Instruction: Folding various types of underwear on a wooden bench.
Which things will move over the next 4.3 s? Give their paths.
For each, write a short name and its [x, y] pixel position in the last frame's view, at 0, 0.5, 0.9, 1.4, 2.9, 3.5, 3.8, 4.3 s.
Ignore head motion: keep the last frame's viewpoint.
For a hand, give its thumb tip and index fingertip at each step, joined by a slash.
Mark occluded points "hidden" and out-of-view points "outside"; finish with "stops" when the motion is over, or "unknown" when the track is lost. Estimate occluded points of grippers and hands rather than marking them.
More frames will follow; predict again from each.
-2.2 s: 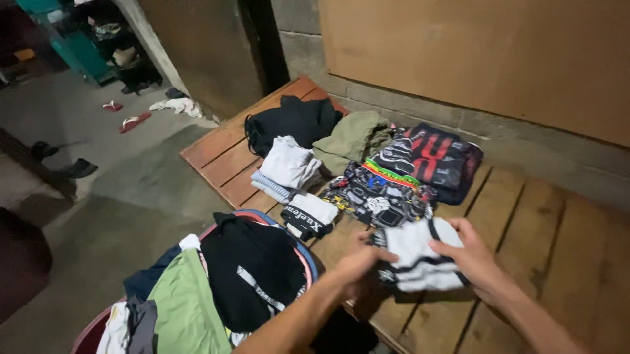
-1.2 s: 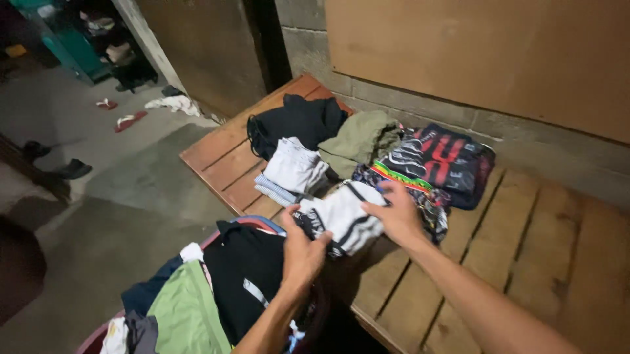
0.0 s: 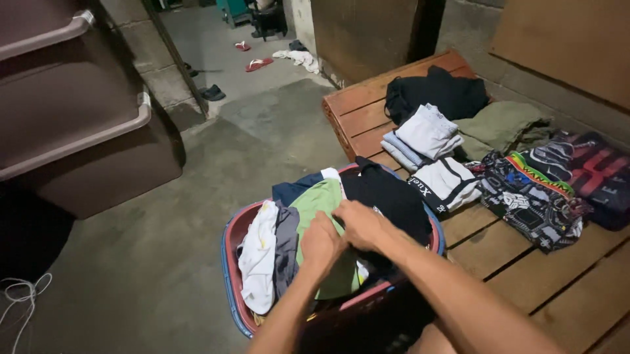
light green underwear: [321, 221] [320, 222] [341, 215] [627, 237] outside outside outside outside
left hand: [348, 229]/[323, 222] [350, 244]/[327, 229] [335, 190]/[340, 186] [557, 224]/[553, 194] outside outside outside outside
right hand: [342, 238]/[337, 217] [346, 231]/[339, 221] [361, 196]/[356, 169] outside outside outside outside outside

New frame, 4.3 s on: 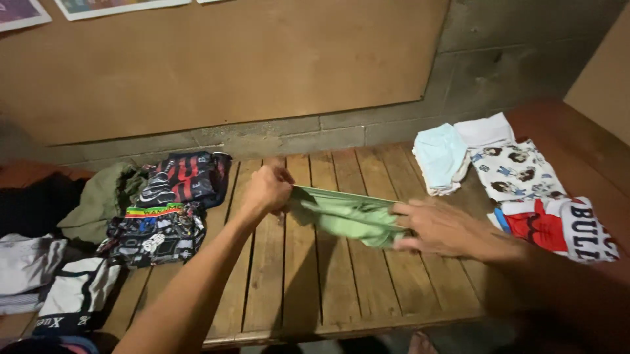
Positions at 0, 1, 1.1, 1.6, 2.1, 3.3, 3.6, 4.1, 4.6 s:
light green underwear: [348, 216] [348, 208] [353, 208] [356, 203] [346, 233] [332, 226] [339, 224] [344, 230] [349, 239]
left hand: [285, 184]/[291, 182] [297, 175]/[303, 178] [302, 178]/[303, 177] [300, 199]/[302, 198] [338, 299]/[340, 262] [308, 237]/[302, 242] [307, 208]/[290, 193] [322, 245]/[322, 230] [327, 276]/[337, 251]
right hand: [397, 248]/[386, 224] [395, 194]/[414, 195] [402, 182]/[416, 189] [394, 235]/[386, 222] [390, 276]/[375, 255] [356, 222]/[359, 213] [348, 200]/[340, 183] [370, 224]/[364, 222] [375, 261]/[357, 238]

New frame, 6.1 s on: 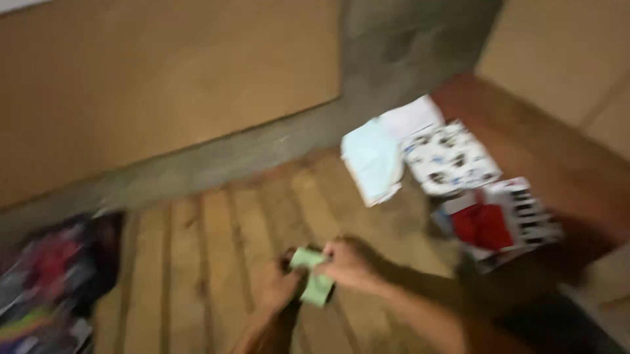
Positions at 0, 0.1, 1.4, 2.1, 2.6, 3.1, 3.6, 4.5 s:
light green underwear: [314, 275] [321, 274] [441, 188] hidden hidden hidden [410, 257] [410, 257]
black FINETOO underwear: hidden hidden hidden outside outside outside [215, 335] [285, 279]
left hand: [302, 269]/[301, 253] [309, 264]/[308, 253] [430, 223]/[421, 188] outside outside outside [130, 329]/[145, 314] [240, 276]/[257, 270]
right hand: [316, 272]/[327, 266] [325, 271]/[336, 262] [450, 228]/[455, 183] outside outside outside [261, 283]/[272, 274] [291, 226]/[277, 251]

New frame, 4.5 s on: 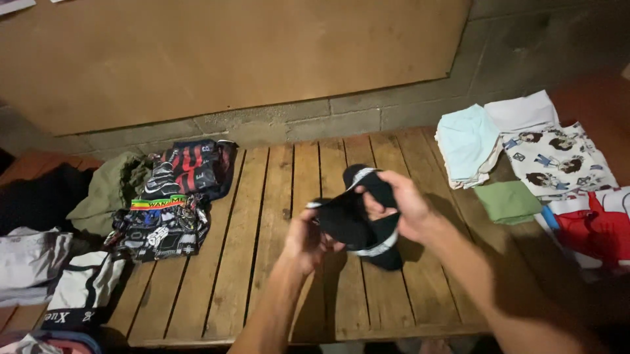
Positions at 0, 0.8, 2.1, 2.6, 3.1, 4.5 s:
black FINETOO underwear: [360, 220] [356, 207] [335, 203] [325, 176] [342, 239] [359, 222]
left hand: [318, 213]/[331, 214] [289, 251]/[273, 249] [262, 185]/[271, 181] [229, 147]/[232, 145] [259, 192]/[264, 191] [362, 250]/[351, 223]
right hand: [379, 174]/[362, 192] [442, 201]/[459, 198] [414, 189]/[425, 186] [457, 127]/[442, 119] [427, 185]/[440, 189] [387, 187]/[377, 184]

